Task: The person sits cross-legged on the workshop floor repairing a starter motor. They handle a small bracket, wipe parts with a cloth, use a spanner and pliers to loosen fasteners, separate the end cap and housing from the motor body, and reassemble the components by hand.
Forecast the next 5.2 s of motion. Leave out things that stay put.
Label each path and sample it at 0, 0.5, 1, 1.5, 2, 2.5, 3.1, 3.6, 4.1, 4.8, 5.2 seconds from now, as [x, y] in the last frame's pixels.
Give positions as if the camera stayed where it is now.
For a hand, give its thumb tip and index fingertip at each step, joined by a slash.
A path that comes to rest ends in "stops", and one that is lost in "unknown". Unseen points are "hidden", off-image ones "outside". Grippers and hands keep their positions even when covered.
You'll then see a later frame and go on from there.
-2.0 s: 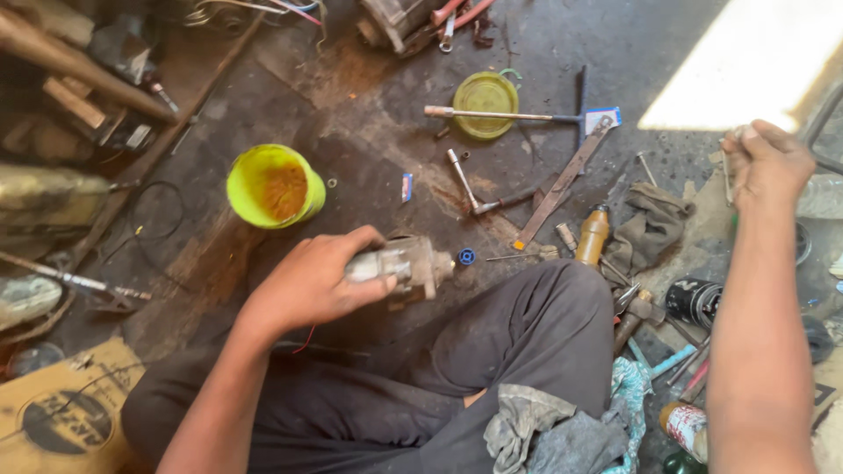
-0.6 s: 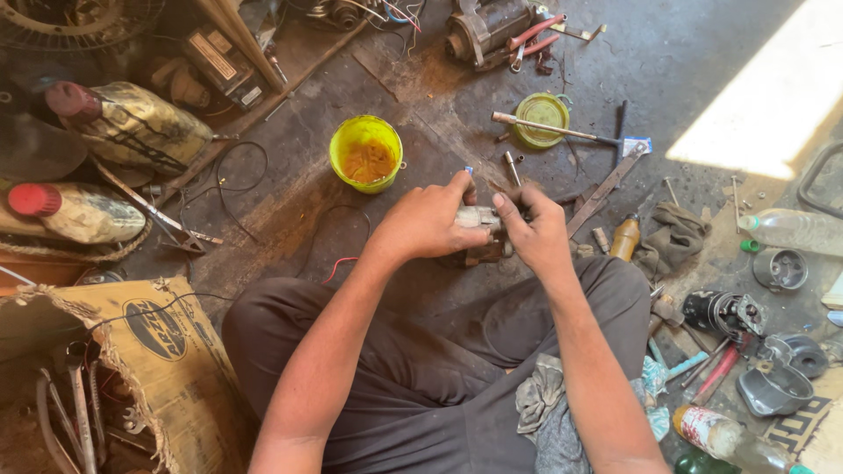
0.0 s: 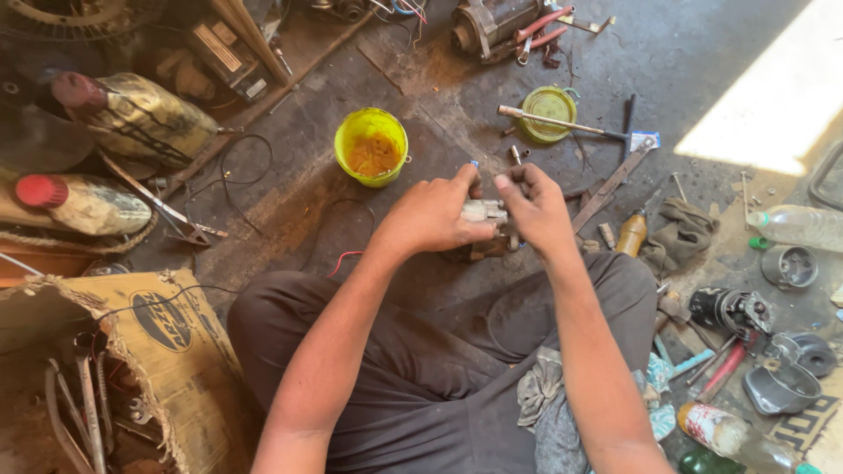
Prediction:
small metal nut: hidden hidden hidden hidden hidden hidden [514, 236] [499, 233] stops
right hand: [502, 184]/[504, 178] [504, 188]/[507, 178] [503, 193]/[501, 184] [514, 190]/[513, 195] [544, 189]/[536, 192] [592, 233]/[590, 224] [520, 237]/[521, 230] [505, 242]/[509, 238] [501, 231]/[510, 232] [501, 240]/[511, 228] [499, 228]/[511, 229]

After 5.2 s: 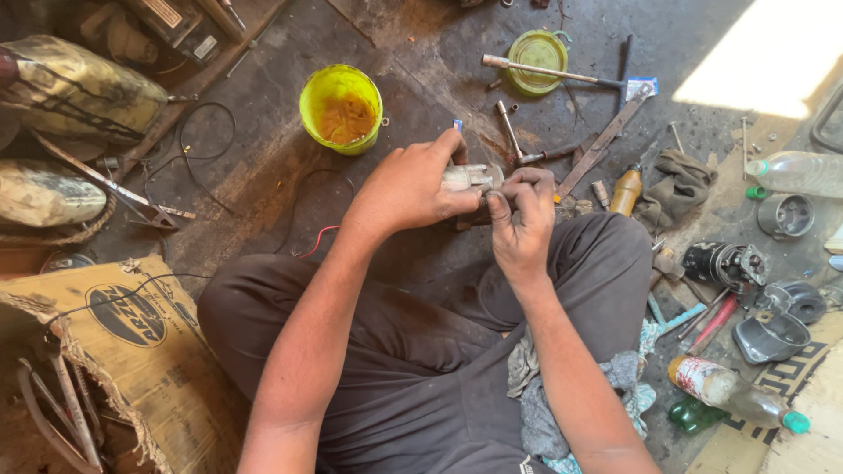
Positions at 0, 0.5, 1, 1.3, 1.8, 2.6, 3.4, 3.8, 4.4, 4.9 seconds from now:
small metal nut: [487, 194] [490, 199] [492, 202] [495, 199] [498, 199] [502, 200] [505, 198] [505, 198] hidden hidden
right hand: [488, 194]/[500, 195] [491, 210]/[501, 206] [493, 212]/[503, 199] [500, 209]/[506, 197] [504, 211]/[511, 200] [509, 205]/[514, 195] [509, 207]/[516, 191] [506, 203]/[514, 196] [506, 205]/[506, 175] [506, 212]/[505, 169]

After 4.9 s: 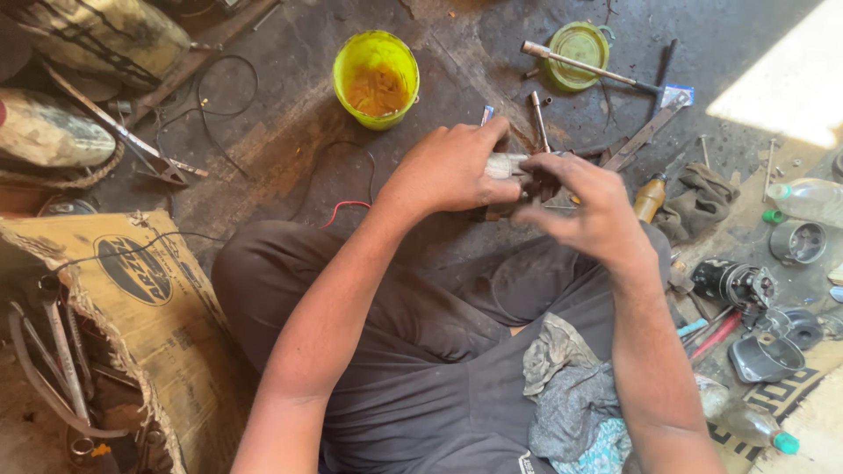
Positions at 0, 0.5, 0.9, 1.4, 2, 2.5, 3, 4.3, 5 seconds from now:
metal starter motor: [501, 172] [502, 180] [491, 196] [480, 200] [487, 188] [485, 191] [488, 182] [480, 182] [480, 184]
long silver ring spanner: hidden hidden hidden hidden [614, 13] [634, 39] [625, 199] [539, 257] [569, 265]
red-handled pliers: hidden hidden outside outside [563, 6] stops
left hand: [513, 193]/[495, 142] [515, 194]/[493, 144] [514, 229]/[525, 175] [516, 240]/[518, 209] [495, 221]/[512, 174] [505, 224]/[503, 167] [503, 209]/[494, 160] [495, 195]/[492, 159] [486, 185]/[497, 158]
right hand: [528, 207]/[534, 163] [551, 163]/[542, 159] outside outside [603, 56]/[615, 50] [622, 48]/[614, 45] [589, 244]/[605, 209] [523, 244]/[536, 238] [551, 244]/[545, 231]

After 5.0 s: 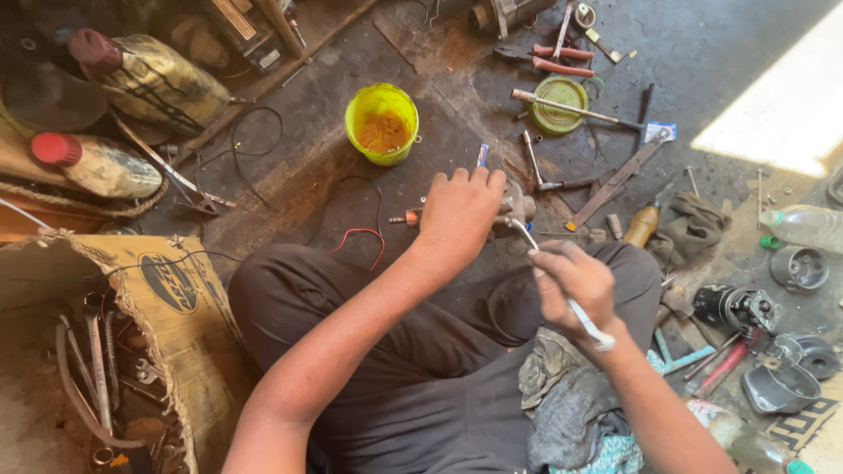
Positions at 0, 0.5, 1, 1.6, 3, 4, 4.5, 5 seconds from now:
metal starter motor: [477, 211] [468, 211] [457, 212] [474, 211] [469, 208] [469, 201] [471, 201] [470, 188]
long silver ring spanner: [558, 282] [537, 299] [535, 258] [550, 281] [519, 272] [501, 255] [509, 271] [519, 270]
left hand: [483, 213]/[491, 187] [499, 213]/[503, 183] [486, 231]/[499, 186] [474, 229]/[495, 182] [511, 212]/[513, 189] [476, 210]/[503, 170] [509, 200]/[512, 186] [509, 194]/[518, 170]
right hand: [542, 263]/[536, 251] [521, 274]/[519, 257] [515, 231]/[520, 234] [555, 298]/[558, 252] [518, 268]/[514, 240] [505, 247]/[488, 258] [512, 248]/[498, 260] [523, 244]/[526, 261]

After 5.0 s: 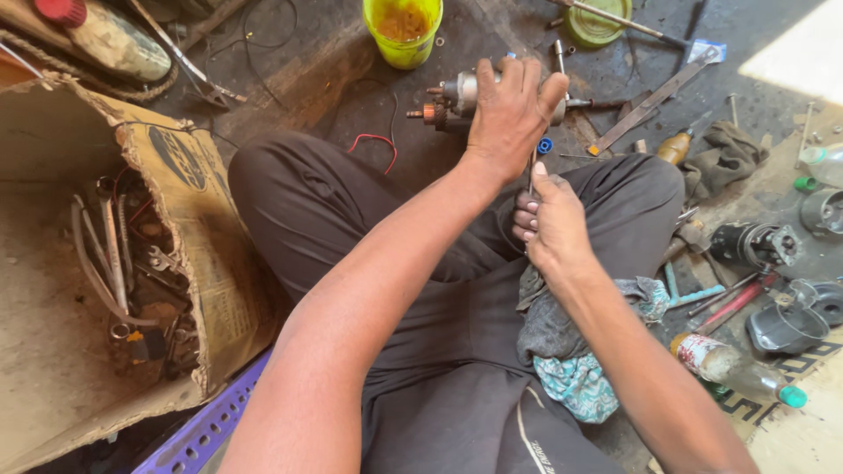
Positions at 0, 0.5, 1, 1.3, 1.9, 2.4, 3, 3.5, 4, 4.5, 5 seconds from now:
metal starter motor: [490, 100] [496, 120] [501, 123] [505, 126] [511, 129] [504, 128] stops
long silver ring spanner: [532, 191] [572, 194] [625, 77] [626, 64] [630, 77] [584, 8] [609, 106] [594, 134] [620, 23] [620, 77] [618, 130]
left hand: [531, 110]/[544, 80] [518, 135]/[532, 63] [528, 144]/[534, 87] [536, 150]/[543, 93] [538, 149]/[550, 91] [521, 132]/[528, 111] [511, 131]/[527, 104] [508, 135]/[529, 99] [536, 131]/[540, 92] [534, 125]/[536, 88] [538, 131]/[539, 92]
right hand: [539, 165]/[541, 183] [575, 184]/[571, 178] [621, 91]/[600, 79] [601, 89]/[599, 66] [606, 88]/[598, 71] [566, 31]/[574, 37] [588, 84]/[588, 88] [570, 107]/[578, 114] [596, 27]/[590, 54] [599, 61]/[605, 85] [586, 115]/[594, 116]

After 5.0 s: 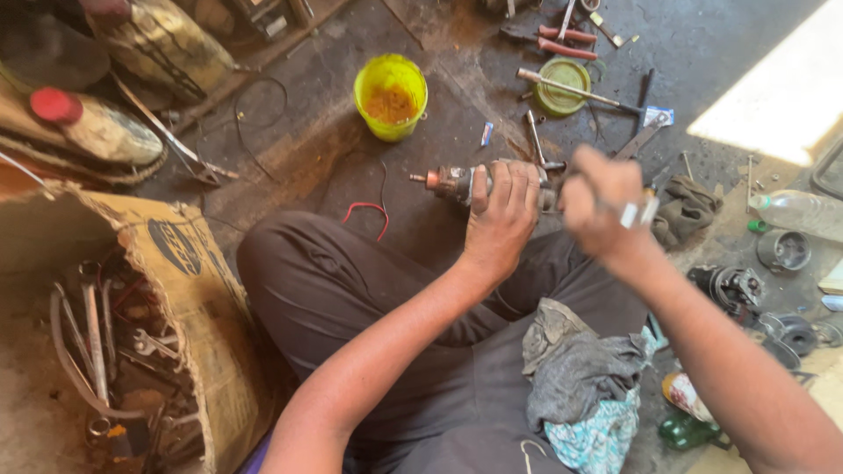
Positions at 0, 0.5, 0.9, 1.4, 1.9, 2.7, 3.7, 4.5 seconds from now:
metal starter motor: [493, 188] [491, 177] [492, 179] [491, 173] [490, 184] [500, 169] [494, 173] [487, 178]
long silver ring spanner: [599, 200] [588, 107] [602, 133] [577, 98] [542, 99] [618, 167] [602, 135] [595, 129]
left hand: [522, 195]/[521, 162] [525, 176]/[523, 144] [526, 179]/[521, 150] [522, 168]/[520, 140] [516, 170]/[508, 138] [510, 186]/[541, 156] [488, 192]/[526, 153] [480, 197]/[522, 156]
right hand: [569, 187]/[576, 188] [571, 103]/[565, 128] [563, 79]/[633, 54] [583, 86]/[571, 79] [541, 80]/[555, 60] [631, 188]/[639, 166] [610, 127]/[614, 118] [573, 136]/[624, 119]

